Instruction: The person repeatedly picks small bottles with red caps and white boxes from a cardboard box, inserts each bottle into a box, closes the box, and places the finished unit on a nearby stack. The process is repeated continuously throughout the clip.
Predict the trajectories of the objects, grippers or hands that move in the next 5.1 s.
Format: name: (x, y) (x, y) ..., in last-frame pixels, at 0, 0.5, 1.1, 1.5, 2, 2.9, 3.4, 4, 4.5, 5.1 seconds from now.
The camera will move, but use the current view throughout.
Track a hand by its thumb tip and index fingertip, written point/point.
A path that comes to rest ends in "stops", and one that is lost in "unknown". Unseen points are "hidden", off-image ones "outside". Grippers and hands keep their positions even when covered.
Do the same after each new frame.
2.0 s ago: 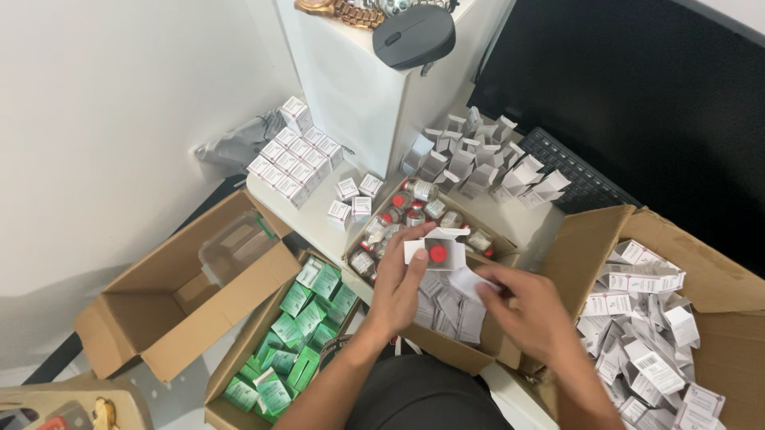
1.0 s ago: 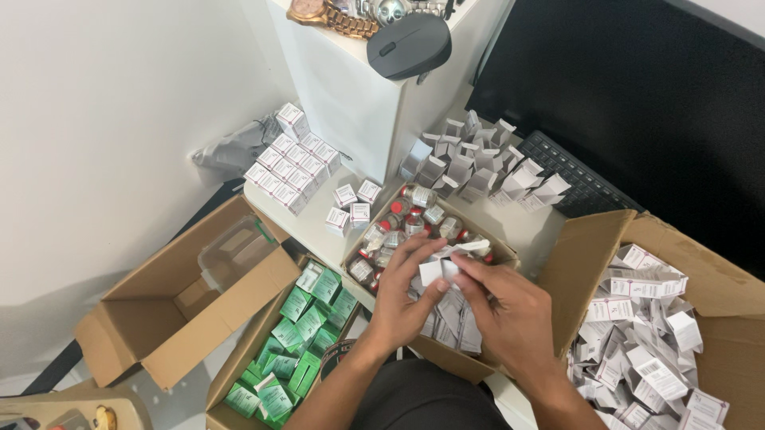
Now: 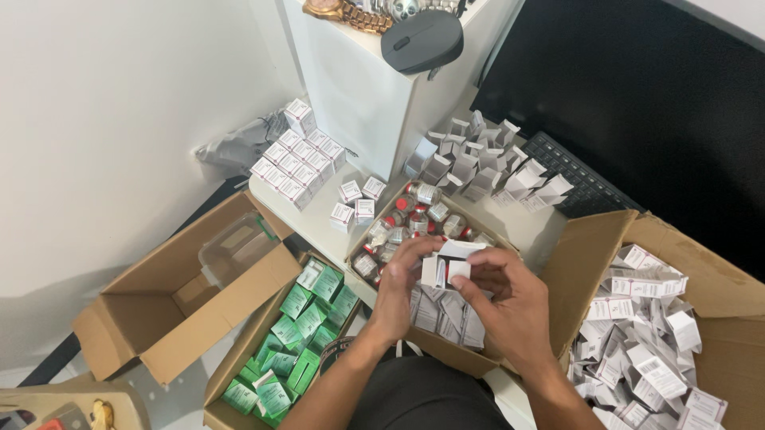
small white medicine box: (445, 269) (446, 266) (447, 263) (450, 266) (445, 261) (318, 218) (329, 202) stops
small white medicine box: (483, 184) (483, 184) (483, 184) (483, 184) (483, 184) (483, 184) (483, 184) (485, 186) (487, 205) (444, 267)
left hand: (401, 260)/(438, 248) (435, 267)/(443, 250) (442, 275)/(439, 246) (449, 285)/(443, 247) (443, 276)/(445, 248) (324, 222)/(304, 216) (405, 238)/(391, 217) (461, 281)/(462, 260) (465, 282)/(453, 242) (466, 289)/(442, 252)
right hand: (456, 283)/(467, 259) (463, 284)/(460, 263) (463, 283)/(461, 263) (470, 278)/(470, 264) (465, 286)/(453, 264) (495, 247)/(489, 232) (476, 258)/(478, 225) (485, 205)/(484, 193) (508, 203)/(510, 188) (488, 232)/(493, 222)

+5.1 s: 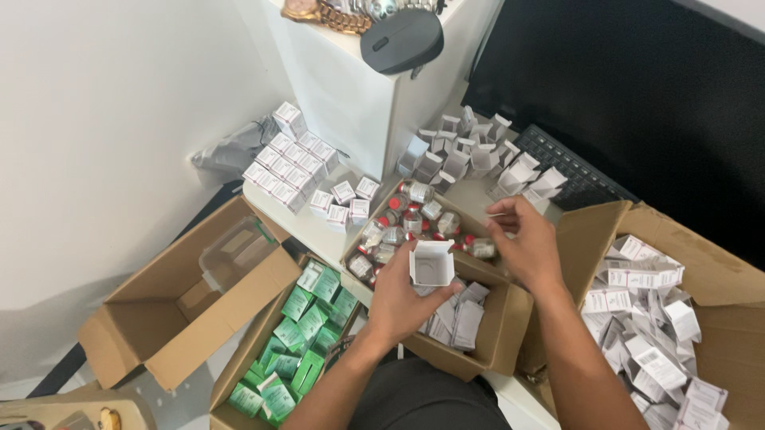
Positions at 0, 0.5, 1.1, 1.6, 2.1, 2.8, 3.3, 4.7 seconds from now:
small white medicine box: (432, 265) (422, 263) (443, 270) (434, 265) (433, 259) (448, 268) (441, 272) (438, 280)
red-capped glass vial: (480, 247) (474, 248) (443, 268) (434, 266) (433, 260) (436, 267) (438, 273) hidden
folded paper leaflet: hidden hidden hidden hidden (460, 311) (459, 273) (463, 274) (446, 277)
left hand: (459, 287)/(434, 250) (457, 292)/(429, 250) (463, 297)/(439, 253) (456, 284)/(419, 237) (454, 277)/(417, 235) (463, 294)/(447, 241) (459, 296)/(438, 243) (455, 299)/(447, 245)
right hand: (481, 229)/(486, 218) (477, 257)/(471, 232) (451, 280)/(456, 248) (484, 269)/(478, 257) (466, 318)/(463, 304) (487, 284)/(482, 276) (494, 287)/(481, 281) (459, 291)/(459, 263)

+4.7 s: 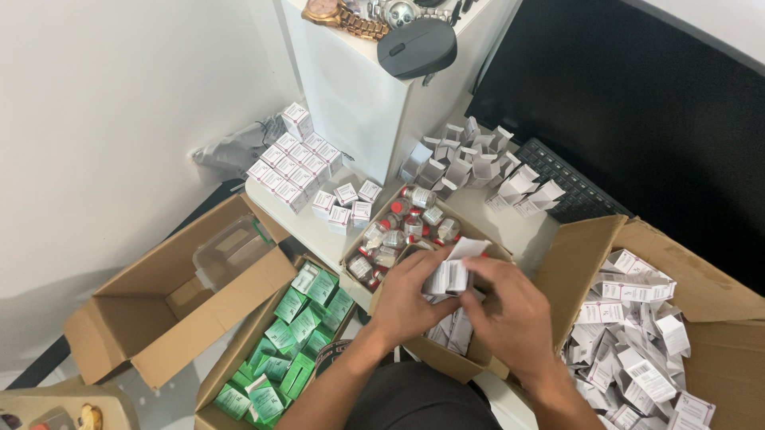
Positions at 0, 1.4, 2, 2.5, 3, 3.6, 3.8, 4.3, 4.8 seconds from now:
small white medicine box: (449, 275) (448, 272) (448, 274) (451, 270) (400, 211) (350, 175) (360, 179) (366, 178) (366, 178)
left hand: (459, 299)/(452, 245) (461, 294)/(435, 255) (462, 299)/(434, 255) (461, 294)/(458, 261) (407, 228)/(387, 203) (355, 184)/(340, 166) (359, 189)/(350, 174) (461, 278)/(458, 252) (446, 264)/(443, 247)
right hand: (464, 290)/(466, 262) (464, 288)/(476, 277) (473, 284)/(473, 273) (466, 288)/(468, 274) (464, 283)/(476, 243) (461, 297)/(458, 281) (474, 293)/(472, 282) (502, 233)/(498, 222) (473, 263)/(467, 242)

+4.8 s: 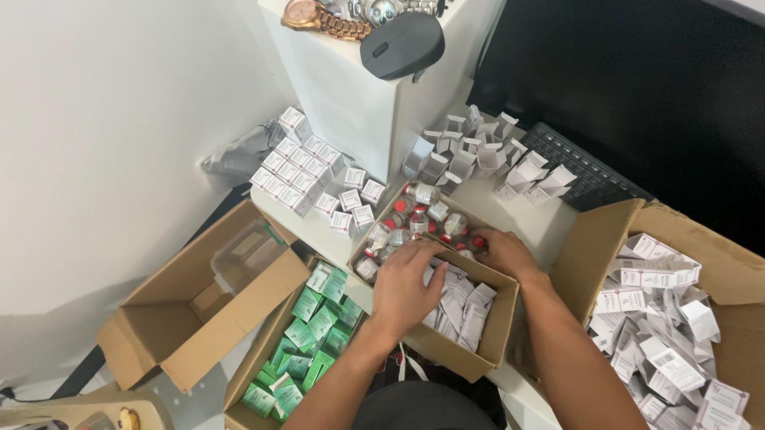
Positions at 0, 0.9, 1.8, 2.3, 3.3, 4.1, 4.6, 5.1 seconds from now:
small white medicine box: (514, 184) (514, 184) (518, 186) (476, 272) (457, 272) (453, 273) (451, 269) (458, 270)
left hand: (443, 266)/(440, 249) (440, 268)/(436, 250) (440, 268)/(436, 252) (466, 296)/(455, 245) (484, 311)/(444, 241) (430, 273)/(434, 252) (429, 270)/(431, 249) (434, 264)/(439, 248)
right hand: (479, 259)/(473, 237) (480, 249)/(476, 234) (504, 209)/(512, 192) (484, 311)/(480, 289) (474, 265)/(473, 244) (501, 235)/(493, 225) (489, 261)/(487, 247) (486, 263)/(490, 255)

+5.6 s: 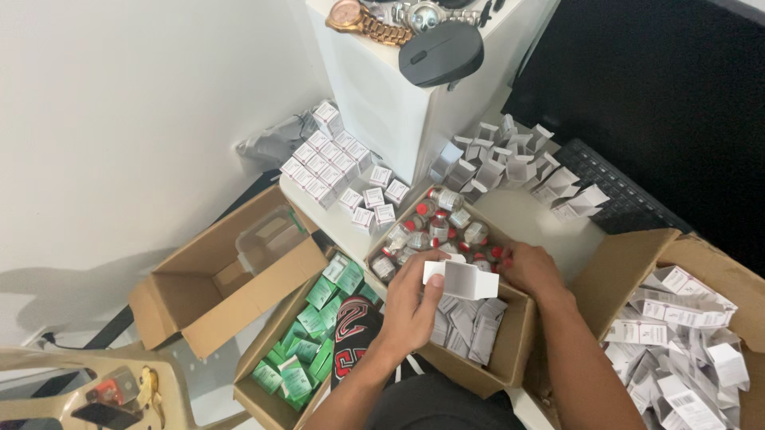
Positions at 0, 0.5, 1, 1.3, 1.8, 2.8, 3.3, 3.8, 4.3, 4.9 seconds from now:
small white medicine box: (460, 281) (464, 272) (458, 273) (458, 273) (454, 265) (454, 268) (458, 278) (457, 286) (458, 283) (467, 284)
red-capped glass vial: (506, 263) (528, 247) (475, 276) (457, 274) (455, 266) (452, 269) (458, 278) hidden hidden hidden
folded paper leaflet: hidden hidden hidden hidden hidden (474, 319) (509, 286) (470, 291) (463, 284) (461, 283)
left hand: (440, 272)/(444, 255) (445, 271)/(442, 247) (440, 267)/(444, 249) (434, 265)/(439, 249) (439, 267)/(434, 246) (427, 268)/(431, 246) (431, 272)/(437, 253) (435, 279)/(443, 264) (438, 276)/(444, 261) (447, 279)/(448, 260)
right hand: (502, 266)/(506, 258) (553, 266)/(551, 240) (488, 291)/(484, 263) (508, 244)/(508, 209) (512, 239)/(508, 220) (473, 325)/(474, 312) (513, 292)/(510, 272) (493, 308)/(470, 288) (482, 283)/(480, 268) (474, 283)/(486, 262)

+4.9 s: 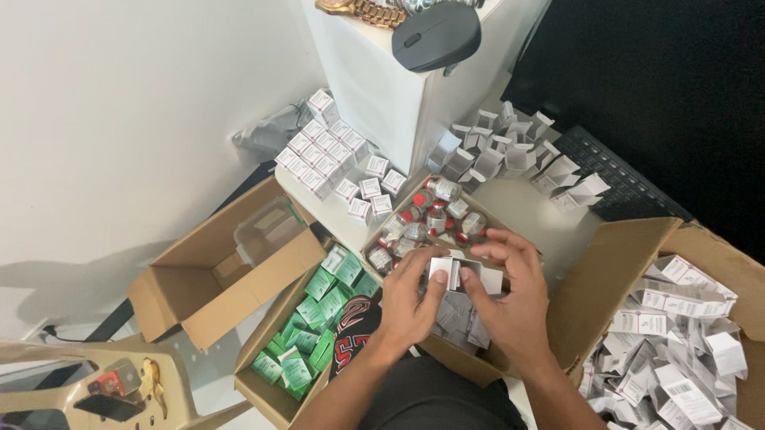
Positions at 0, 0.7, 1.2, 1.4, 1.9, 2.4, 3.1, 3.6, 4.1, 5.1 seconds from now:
small white medicine box: (461, 276) (449, 278) (456, 267) (459, 270) (458, 264) (456, 262) (366, 188) (371, 181) stops
small white medicine box: (470, 180) (470, 180) (470, 180) (470, 180) (470, 180) (470, 180) (470, 180) (470, 180) (468, 184) (474, 267)
left hand: (442, 271)/(444, 252) (396, 277)/(441, 250) (450, 278)/(434, 235) (447, 271)/(446, 247) (441, 270)/(442, 251) (443, 276)/(440, 242) (386, 187)/(362, 175) (432, 256)/(422, 225) (458, 308)/(441, 272) (458, 255)/(456, 238)
right hand: (470, 275)/(482, 254) (480, 278)/(476, 270) (472, 273)/(471, 249) (471, 276)/(467, 257) (470, 282)/(470, 259) (458, 290)/(459, 265) (458, 295)/(475, 242) (526, 189)/(521, 176) (478, 198)/(470, 184) (491, 279)/(487, 251)

